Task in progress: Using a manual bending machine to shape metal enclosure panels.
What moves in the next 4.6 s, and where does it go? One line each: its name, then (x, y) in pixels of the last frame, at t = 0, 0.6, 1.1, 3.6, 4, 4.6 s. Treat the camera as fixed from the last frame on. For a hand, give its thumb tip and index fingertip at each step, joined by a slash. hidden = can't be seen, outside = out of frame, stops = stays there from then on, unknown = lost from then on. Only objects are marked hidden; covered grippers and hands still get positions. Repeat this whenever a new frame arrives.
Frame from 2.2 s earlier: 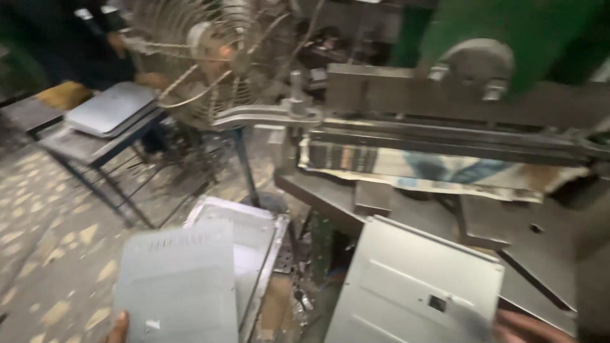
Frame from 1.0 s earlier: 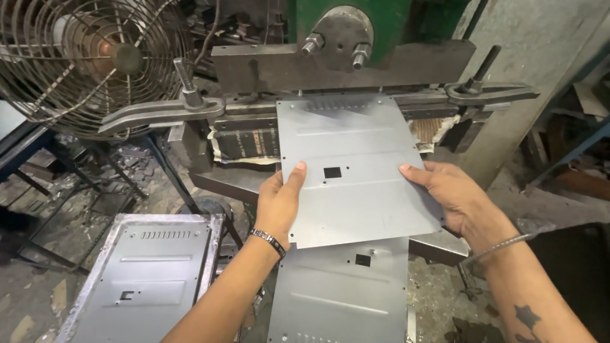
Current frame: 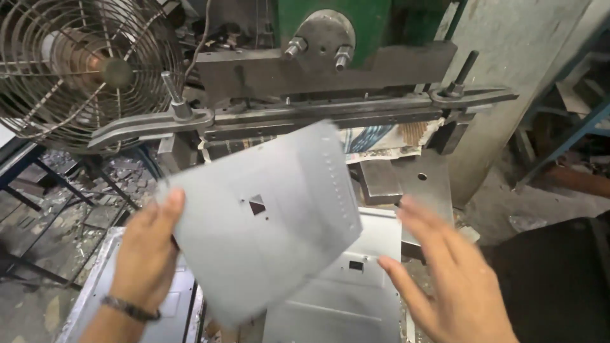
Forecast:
grey vented metal panel: (262, 217) (313, 239) (353, 170) (340, 279) stops
grey vented metal panel: (167, 300) (167, 300) (167, 300) hidden (238, 247) (344, 169)
left hand: (175, 196)/(195, 193) (243, 208)/(184, 185) (300, 175)/(315, 177) unknown
right hand: (383, 263)/(404, 216) (368, 263)/(362, 254) (407, 172)/(401, 179) (372, 259)/(371, 264) (346, 228)/(324, 244) (398, 163)/(392, 173)

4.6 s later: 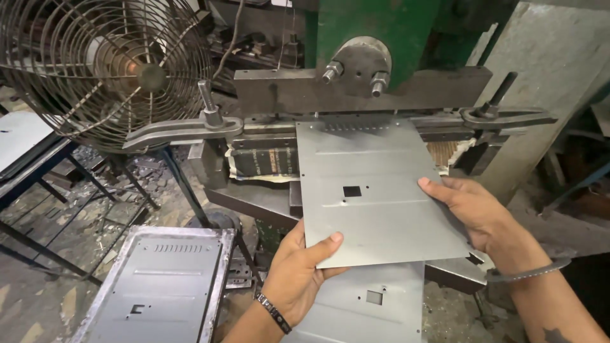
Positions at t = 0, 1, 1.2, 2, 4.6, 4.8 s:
grey vented metal panel: (376, 189) (332, 231) (290, 244) (369, 188) (400, 295) (400, 295)
grey vented metal panel: (160, 300) (160, 300) (160, 300) (160, 300) (204, 282) (270, 287)
left hand: (338, 235)/(339, 215) (257, 265)/(256, 233) (215, 170)/(233, 179) (309, 166)/(315, 175) unknown
right hand: (422, 181)/(415, 190) (419, 259)/(421, 277) (452, 254)/(473, 229) (410, 161)/(399, 171) (312, 248)/(286, 251) (341, 267)/(334, 261)

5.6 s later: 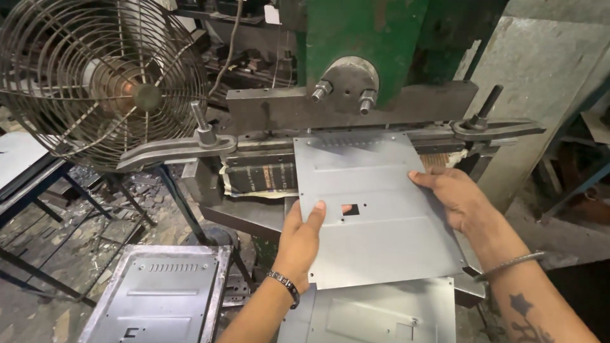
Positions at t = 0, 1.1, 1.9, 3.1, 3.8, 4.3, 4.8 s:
grey vented metal panel: (374, 205) (288, 295) (365, 200) (380, 311) stops
grey vented metal panel: (154, 319) (154, 319) (154, 319) (153, 316) (220, 312) (322, 305) (361, 206)
left hand: (320, 201)/(328, 195) (234, 231)/(245, 224) (306, 183)/(312, 192) (180, 298)/(166, 290) unknown
right hand: (411, 174)/(407, 177) (350, 317)/(379, 259) (405, 175)/(396, 185) (468, 250)/(464, 256) (302, 295)/(290, 308) (380, 260)/(383, 256) (400, 171)/(402, 177)

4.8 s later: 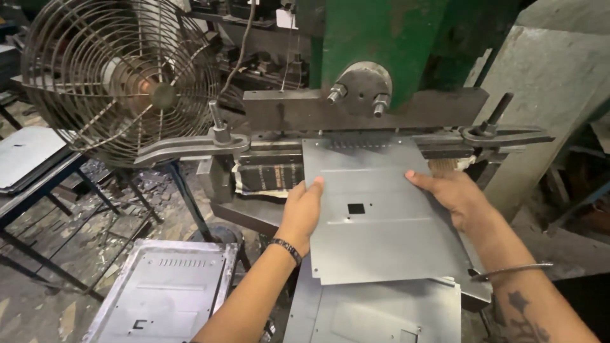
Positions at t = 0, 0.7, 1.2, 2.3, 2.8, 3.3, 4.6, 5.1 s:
grey vented metal panel: (379, 205) (388, 201) (352, 270) (387, 205) (387, 201) (391, 246) (401, 320) (401, 320)
grey vented metal panel: (164, 313) (164, 313) (164, 313) (164, 313) (164, 313) (164, 313) (170, 315) (212, 310)
right hand: (410, 174)/(411, 181) (409, 174)/(410, 185) (425, 272)/(430, 272) (414, 170)/(407, 184) (409, 171)/(406, 189) (442, 215)/(442, 222) unknown

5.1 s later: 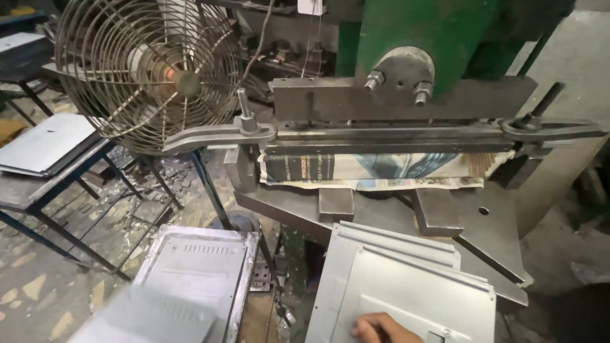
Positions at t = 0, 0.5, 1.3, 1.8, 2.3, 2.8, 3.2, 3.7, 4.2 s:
grey vented metal panel: (241, 296) (332, 290) (417, 197) (418, 197) (412, 204) (321, 296) (349, 284) (406, 195) (409, 199)

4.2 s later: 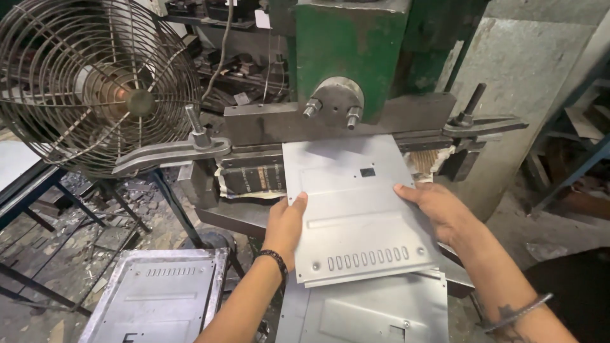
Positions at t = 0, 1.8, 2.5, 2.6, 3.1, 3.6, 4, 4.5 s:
grey vented metal panel: (357, 205) (368, 309) (368, 309) (368, 309) (368, 309) (368, 309) (368, 309) hidden
grey vented metal panel: (154, 319) (317, 310) (365, 202) (365, 202) (366, 205) (315, 274) (323, 271) (356, 245)
right hand: (398, 188)/(396, 196) (376, 298)/(381, 287) (407, 182)/(403, 190) (407, 182)/(403, 190) (407, 182)/(404, 190) (418, 270)/(431, 253) (353, 311)/(352, 257) (420, 230)/(420, 230)

